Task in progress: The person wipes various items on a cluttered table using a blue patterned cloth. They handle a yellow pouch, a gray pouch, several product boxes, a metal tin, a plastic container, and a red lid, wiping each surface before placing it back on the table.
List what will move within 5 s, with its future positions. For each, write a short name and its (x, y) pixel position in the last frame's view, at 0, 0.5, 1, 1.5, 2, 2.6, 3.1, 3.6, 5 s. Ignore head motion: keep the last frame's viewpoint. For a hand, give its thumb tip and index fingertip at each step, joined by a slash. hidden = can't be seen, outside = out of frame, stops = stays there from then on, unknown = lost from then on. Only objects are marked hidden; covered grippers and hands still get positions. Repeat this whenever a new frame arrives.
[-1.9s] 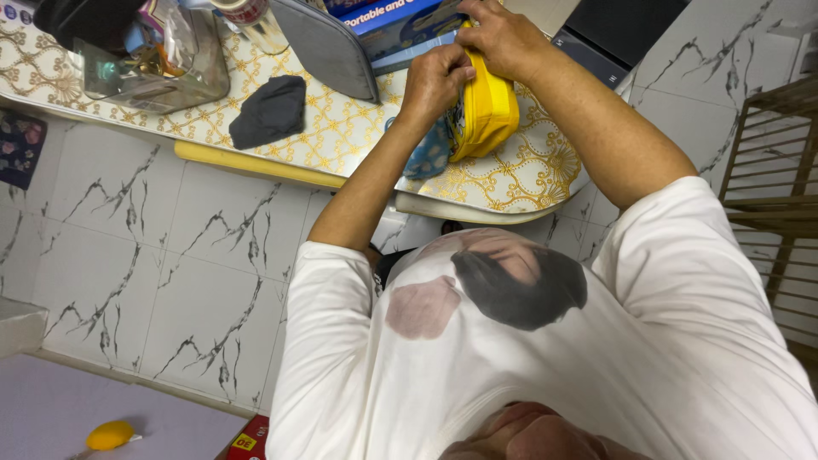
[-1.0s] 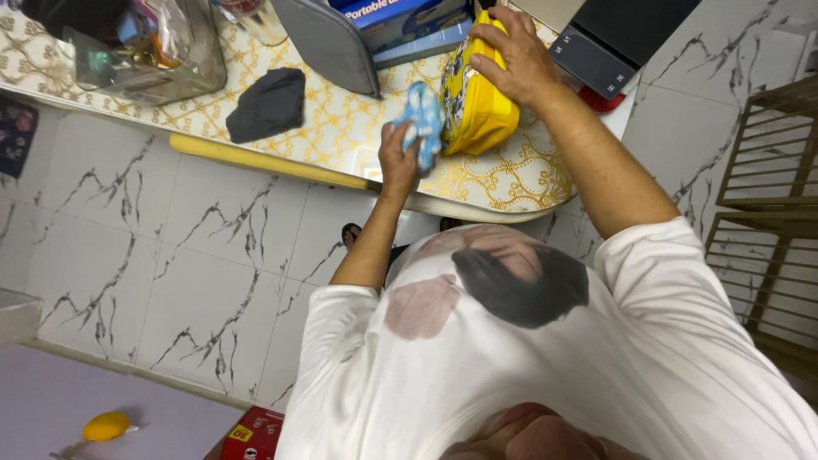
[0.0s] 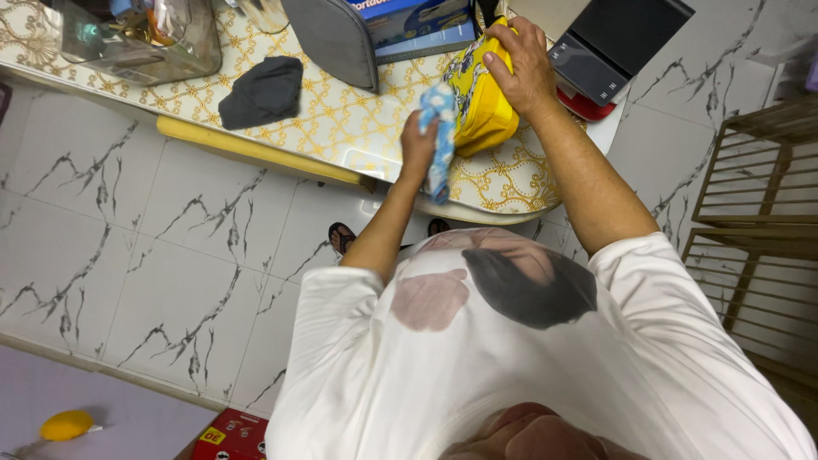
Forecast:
yellow cartoon pouch: (483, 92) (482, 100) (492, 114) (481, 145) (539, 152) (477, 109) stops
blue polka-dot cloth: (440, 134) (439, 94) (462, 80) (428, 184) (449, 142) (381, 120) (298, 101) (343, 41) (377, 59)
gray zip pouch: (332, 38) (332, 38) (332, 38) (332, 38) (332, 38) (332, 38) (345, 68) (374, 56) (406, 110)
left hand: (439, 114)/(430, 103) (438, 103)/(434, 74) (457, 122)/(447, 98) (432, 145)/(432, 129) (460, 146)/(446, 122) (371, 117)/(361, 107) (295, 101)/(283, 89) (377, 70)/(358, 53) (379, 79)/(353, 59)
right hand: (488, 59)/(491, 33) (497, 103)/(506, 49) (474, 130)/(503, 88) (484, 171)/(486, 141) (484, 190)/(508, 136) (405, 95)/(415, 49) (368, 83)/(365, 61) (385, 88)/(380, 75) (427, 92)/(407, 88)

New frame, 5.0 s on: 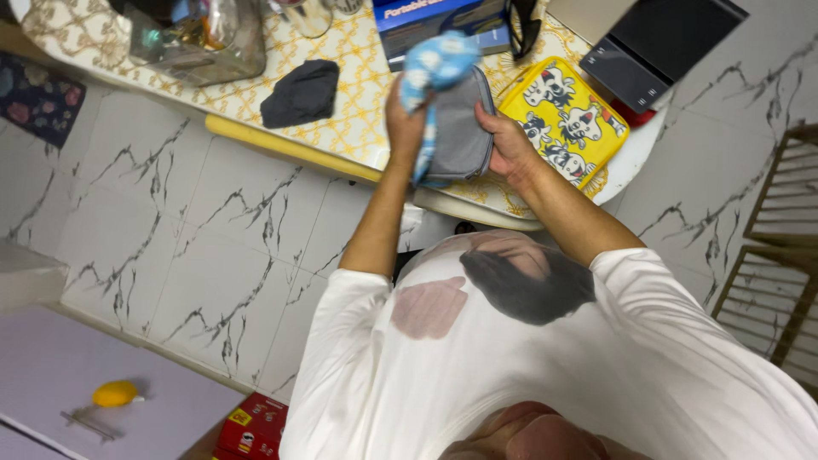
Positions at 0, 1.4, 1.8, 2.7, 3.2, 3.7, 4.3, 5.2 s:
blue polka-dot cloth: (432, 77) (393, 52) (417, 51) (363, 85) (403, 95) (445, 134) (367, 74) (374, 77)
gray zip pouch: (458, 125) (612, 147) stops
blue handheld sewing machine box: (435, 15) (435, 15) (484, 29) (438, 108) (447, 106) (438, 99) (448, 103) (465, 105)
left hand: (432, 95)/(408, 76) (398, 48)/(380, 29) (426, 45)/(407, 20) (360, 90)/(344, 58) (401, 122)/(409, 89) (418, 170)/(439, 148) (368, 86)/(358, 54) (383, 57)/(383, 42)
right hand: (480, 107)/(459, 104) (501, 48)/(532, 14) (510, 26)/outside (474, 124)/(485, 107) (484, 120)/(488, 116) (492, 124)/(494, 110) (488, 131)/(493, 112) (518, 137)/(514, 117)

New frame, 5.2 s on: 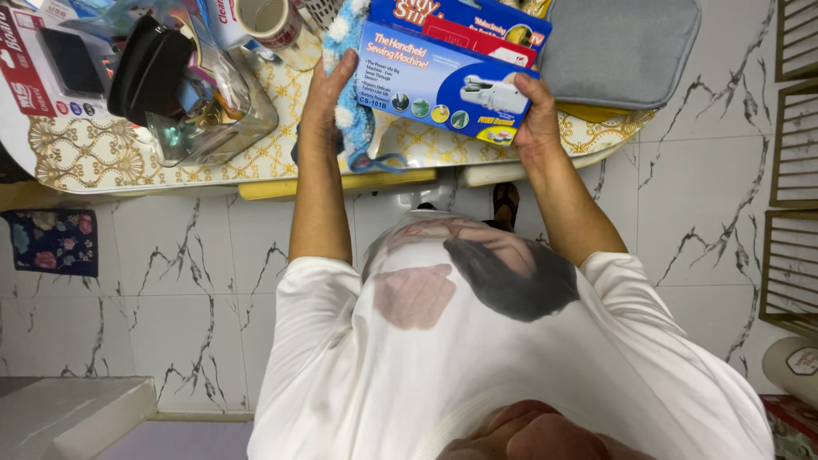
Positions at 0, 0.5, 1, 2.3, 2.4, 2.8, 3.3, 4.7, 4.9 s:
blue polka-dot cloth: (349, 83) (405, 117) (344, 73) (419, 193) (403, 131) (415, 47) (407, 192) (388, 112) (415, 121)
blue handheld sewing machine box: (450, 70) (426, 47) (458, 56) (447, 93) (464, 91) (453, 132) (470, 81) (519, 36) (506, 15)
light blue teeth cleaner box: outside outside outside outside outside outside outside (451, 18) (437, 37)
left hand: (351, 59)/(343, 44) (361, 71)/(386, 53) (315, 58)/(349, 50) (408, 77)/(433, 74) (388, 79)/(409, 74) (389, 53)/(404, 60) (424, 142)/(416, 123) (445, 108)/(428, 46) (436, 114)/(412, 63)
right hand: (518, 80)/(505, 60) (493, 77)/(488, 57) (524, 73)/(520, 44) (479, 72)/(460, 82) (494, 68)/(472, 81) (471, 102)/(448, 118) (494, 84)/(470, 83) (496, 92)/(531, 46) (481, 90)/(512, 42)

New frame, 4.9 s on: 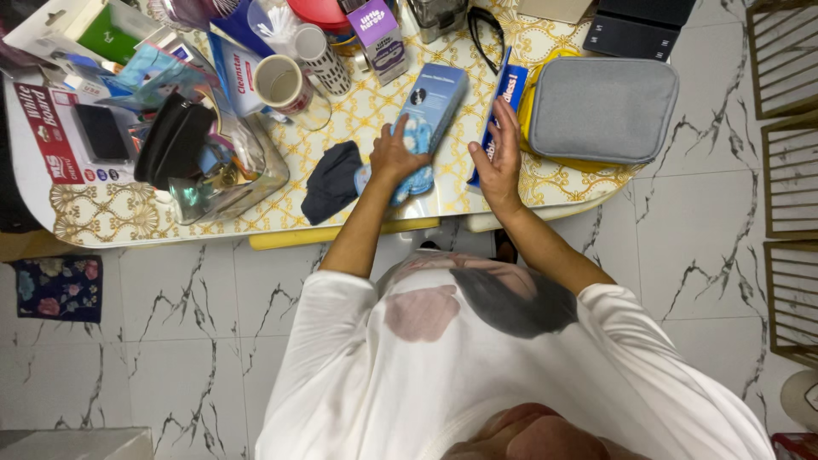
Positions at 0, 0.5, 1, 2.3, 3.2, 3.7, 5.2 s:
blue polka-dot cloth: (409, 166) (407, 155) (387, 7) (338, 32) (357, 75) (361, 121) (361, 121)
light blue teeth cleaner box: (432, 109) (430, 101) (423, 121) (413, 96) (408, 89) (420, 91) (442, 127)
left hand: (429, 160)/(406, 114) (394, 123)/(381, 109) (387, 10)/outside (375, 76)/(352, 68) (362, 102)/(361, 100) (409, 135)/(396, 115) outside
right hand: (471, 143)/(498, 102) (436, 88)/(433, 71) (430, 90)/(416, 82) (424, 126)/(392, 74) (433, 114)/(418, 64) (450, 95)/(467, 37) outside

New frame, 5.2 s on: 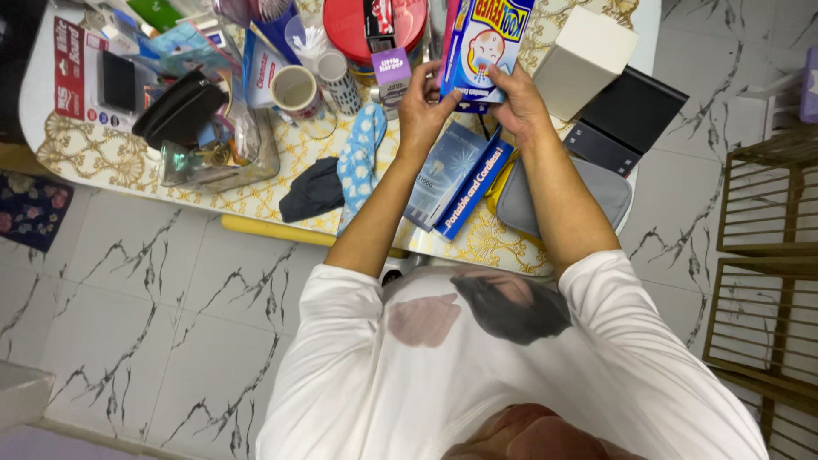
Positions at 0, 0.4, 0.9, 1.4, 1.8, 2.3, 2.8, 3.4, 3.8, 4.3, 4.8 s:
blue polka-dot cloth: (360, 156) (360, 156) (362, 147) (395, 155) (393, 136) (352, 128) (481, 179) (496, 152) (449, 165) (364, 191) (395, 193)
KoolFever cooling patch boxes: (486, 46) (434, 115) (461, 131) (425, 147) (408, 169) (392, 165) (468, 150) (505, 164) (467, 152) (389, 173) (379, 158)
pink mouth tape packet: (449, 45) (398, 104) (412, 154) stops
left hand: (458, 95)/(442, 68) (380, 137)/(382, 126) (374, 173)/(359, 147) (381, 162)/(382, 144) (416, 158)/(402, 128) (336, 107)/(311, 83) (473, 152)/(462, 114) (500, 151)/(495, 118) (455, 198)/(451, 160) (366, 172)/(360, 159) (383, 181)/(354, 158)
right hand: (491, 68)/(486, 49) (449, 126)/(441, 108) (480, 145)/(486, 117) (438, 172)/(443, 125) (418, 202)/(415, 153) (429, 189)/(420, 139) (485, 152)/(501, 117) (507, 158)/(492, 145) (481, 132)/(454, 126) (417, 179)/(420, 127) (404, 148)/(406, 142)

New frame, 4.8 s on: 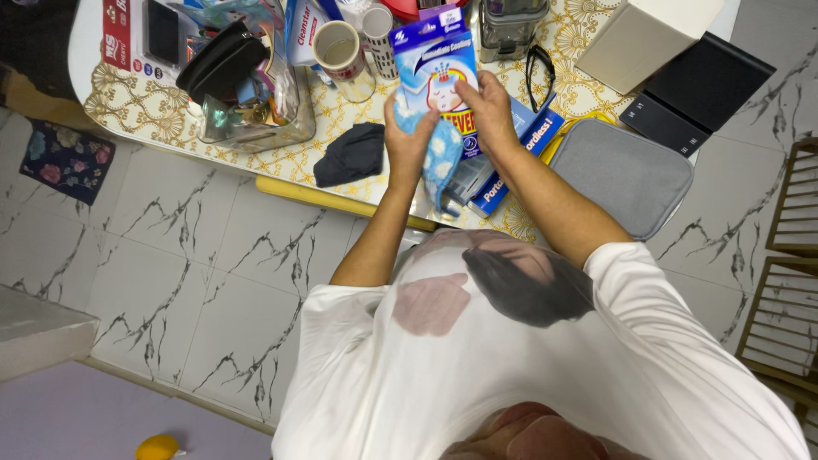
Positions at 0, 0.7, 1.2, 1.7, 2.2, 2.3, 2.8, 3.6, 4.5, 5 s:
blue polka-dot cloth: (435, 147) (378, 152) (378, 152) (378, 152) (378, 152) (378, 152) (378, 152) (409, 155) (459, 127) (481, 109)
KoolFever cooling patch boxes: (438, 83) (462, 88) (614, 55) (749, 42) (710, 43) stops
pink mouth tape packet: (452, 112) (452, 112) (452, 112) (452, 112) (452, 112) (452, 112) (467, 90) (506, 86) (506, 87) (529, 58)
left hand: (436, 114)/(407, 90) (424, 136)/(409, 109) (559, 82)/(560, 73) (692, 51)/(680, 38) (603, 26)/(586, 16) (530, 49)/(519, 41) (463, 91)/(460, 87) (416, 126)/(417, 115) (487, 64)/(484, 47) (542, 122)/(541, 95)
right hand: (459, 82)/(460, 77) (476, 89)/(476, 87) (631, 73)/(646, 56) (738, 67)/(772, 49) (706, 56)/(763, 44) (695, 63)/(749, 47) (558, 87)/(587, 53) (529, 103)/(523, 75) (562, 72)/(526, 66) (560, 70)/(535, 58)

